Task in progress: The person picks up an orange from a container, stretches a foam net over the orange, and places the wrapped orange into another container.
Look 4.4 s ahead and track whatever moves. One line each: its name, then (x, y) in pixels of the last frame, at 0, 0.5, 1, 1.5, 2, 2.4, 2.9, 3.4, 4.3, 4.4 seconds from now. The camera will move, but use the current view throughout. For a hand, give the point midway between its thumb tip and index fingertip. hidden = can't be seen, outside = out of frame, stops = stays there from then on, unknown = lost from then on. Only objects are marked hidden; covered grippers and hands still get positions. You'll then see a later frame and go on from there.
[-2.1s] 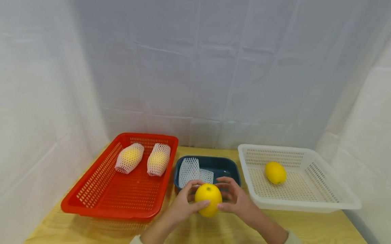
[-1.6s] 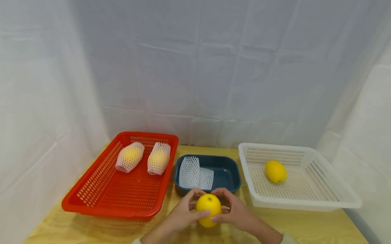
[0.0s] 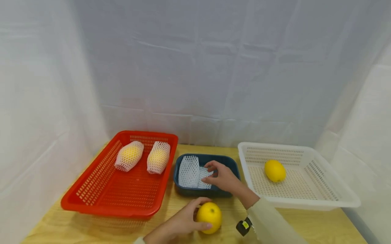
white foam net sleeve: (189, 171) (189, 171) (189, 172) (192, 167) (203, 161) (210, 167) (207, 179) (207, 183) (209, 198) (209, 197)
left hand: (206, 208) (208, 208) (208, 208) (208, 208) (206, 206) (197, 183) (191, 166) (194, 171) (201, 179) (202, 181)
right hand: (198, 172) (189, 172) (191, 174) (196, 166) (208, 162) (217, 167) (215, 182) (211, 189) (208, 182) (208, 184)

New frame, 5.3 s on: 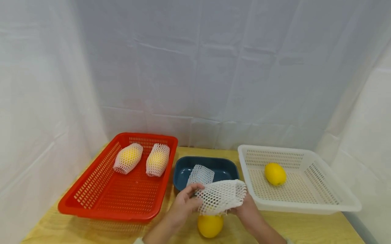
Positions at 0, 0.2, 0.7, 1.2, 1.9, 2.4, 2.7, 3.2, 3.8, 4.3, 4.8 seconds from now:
yellow orange: (210, 224) (210, 224) (210, 224) (210, 224) (210, 223) (210, 213) (208, 207) stops
white foam net sleeve: (220, 197) (215, 203) (210, 215) (210, 220) (210, 220) (210, 207) (209, 200) (207, 202) stops
left hand: (199, 190) (199, 200) (193, 214) (193, 217) (196, 212) (196, 199) (193, 192) (191, 190) (191, 192) (191, 190) (189, 189)
right hand: (218, 194) (219, 197) (217, 210) (218, 214) (215, 209) (213, 199) (212, 193) (211, 195) (214, 189) (211, 190) (212, 194)

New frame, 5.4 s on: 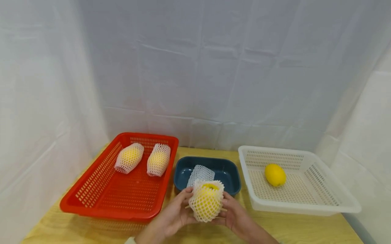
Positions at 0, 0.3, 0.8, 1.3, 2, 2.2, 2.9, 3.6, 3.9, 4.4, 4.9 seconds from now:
left hand: (191, 187) (190, 185) (192, 188) (193, 190) (193, 188) (193, 188) (195, 194) (194, 191) (194, 190) (198, 195) (197, 193)

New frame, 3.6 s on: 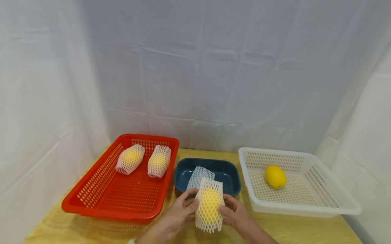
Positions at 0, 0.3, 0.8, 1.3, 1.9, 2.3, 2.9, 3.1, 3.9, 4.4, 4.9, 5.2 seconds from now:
yellow orange: (209, 204) (208, 203) (208, 209) (209, 206) (209, 206) (206, 203) (177, 172) (160, 162) (124, 166) (117, 176) (123, 178) (124, 178)
white foam net sleeve: (209, 205) (208, 203) (208, 209) (210, 206) (209, 206) (206, 203) (177, 171) (160, 162) (124, 166) (117, 177) (123, 179) (124, 178)
left hand: (195, 192) (195, 191) (198, 196) (197, 194) (198, 194) (196, 191) (171, 162) (153, 153) (126, 156) (119, 162) (124, 165) (124, 164)
right hand: (212, 196) (210, 197) (210, 199) (211, 195) (210, 195) (210, 191) (201, 173) (181, 175) (152, 185) stops

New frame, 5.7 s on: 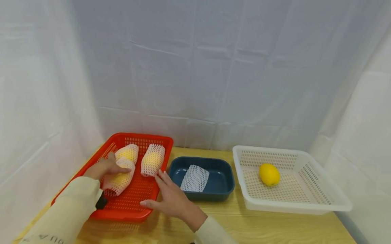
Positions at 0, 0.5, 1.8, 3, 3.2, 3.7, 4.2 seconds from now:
left hand: (118, 160) (123, 148) (207, 152) (231, 168) (236, 171) (243, 179) (244, 184)
right hand: (144, 185) (145, 184) (186, 199) (244, 160) (248, 158) (252, 163) (254, 163)

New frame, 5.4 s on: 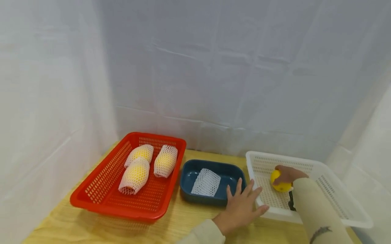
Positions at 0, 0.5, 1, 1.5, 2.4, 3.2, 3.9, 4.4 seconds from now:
yellow orange: (282, 180) (283, 169) (276, 167) (242, 182) (212, 201) (216, 203) (213, 202) (213, 205)
right hand: (268, 175) (269, 165) (263, 163) (233, 179) (210, 193) stops

